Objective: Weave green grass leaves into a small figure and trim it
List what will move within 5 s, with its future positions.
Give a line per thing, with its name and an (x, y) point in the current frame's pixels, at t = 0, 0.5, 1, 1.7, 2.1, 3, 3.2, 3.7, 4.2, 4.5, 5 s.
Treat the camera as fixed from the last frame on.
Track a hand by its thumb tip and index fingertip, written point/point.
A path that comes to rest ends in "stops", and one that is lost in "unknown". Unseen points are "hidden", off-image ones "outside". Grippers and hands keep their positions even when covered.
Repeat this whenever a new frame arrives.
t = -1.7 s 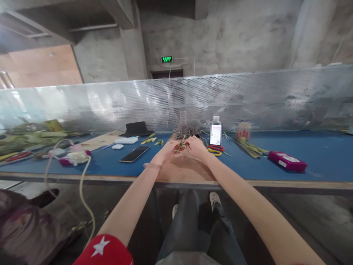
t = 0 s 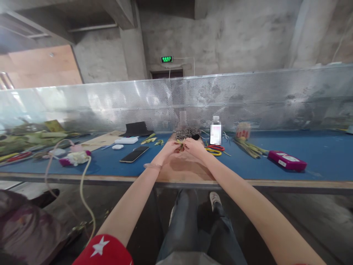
scissors with red and yellow handles: (213, 149) (213, 149) (213, 149) (213, 149) (213, 149) (213, 149) (213, 149) (208, 148) (209, 150) (206, 150) (203, 149)
right hand: (184, 146)/(183, 145) (184, 147)/(183, 145) (184, 146)/(185, 147) (183, 148)/(185, 147) (183, 148)/(185, 148) (187, 144)/(187, 145) (187, 144)/(186, 144) (202, 148)/(204, 147) (205, 150)/(210, 147) (204, 152)/(209, 151) (201, 151)/(206, 149)

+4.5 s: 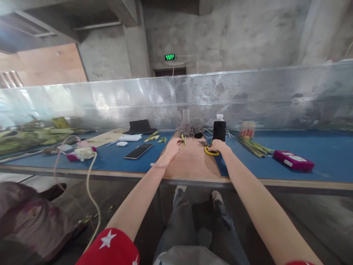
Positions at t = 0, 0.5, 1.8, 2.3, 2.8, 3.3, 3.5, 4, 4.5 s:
scissors with red and yellow handles: (210, 149) (207, 148) (194, 142) stops
right hand: (208, 151)/(213, 150) (205, 150)/(210, 148) (195, 144)/(197, 138) (196, 145)/(198, 139) (197, 144)/(198, 142) stops

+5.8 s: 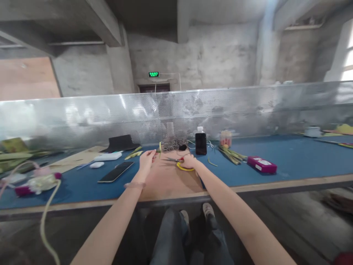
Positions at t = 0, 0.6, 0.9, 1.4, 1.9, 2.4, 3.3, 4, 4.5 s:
small woven green grass figure: (159, 151) (174, 149) (179, 146) (179, 152) stops
left hand: (157, 150)/(156, 151) (171, 151)/(171, 151) (176, 148)/(176, 148) (175, 152)/(178, 149) (178, 154)/(179, 152) (178, 152)/(180, 151) (176, 149)/(177, 151) (175, 149)/(176, 153) (180, 153)/(179, 158)

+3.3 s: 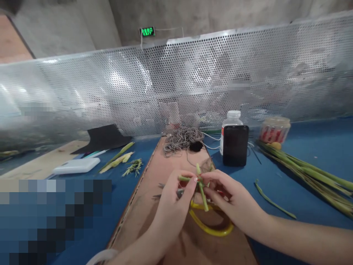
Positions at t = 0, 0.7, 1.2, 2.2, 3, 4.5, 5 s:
small woven green grass figure: (199, 182) (197, 186) (203, 183) (208, 190) (200, 197) (202, 184) (206, 187)
left hand: (194, 179)/(197, 179) (189, 173)/(192, 182) (205, 190)/(203, 202) (207, 197)/(202, 216) (198, 183)/(196, 201) (203, 186)/(202, 178) (202, 190)/(198, 171)
right hand: (207, 187)/(200, 180) (204, 192)/(205, 202) (208, 188)/(208, 196) (209, 179)/(215, 188) (205, 205)/(219, 216) (209, 192)/(202, 172) (207, 197)/(197, 189)

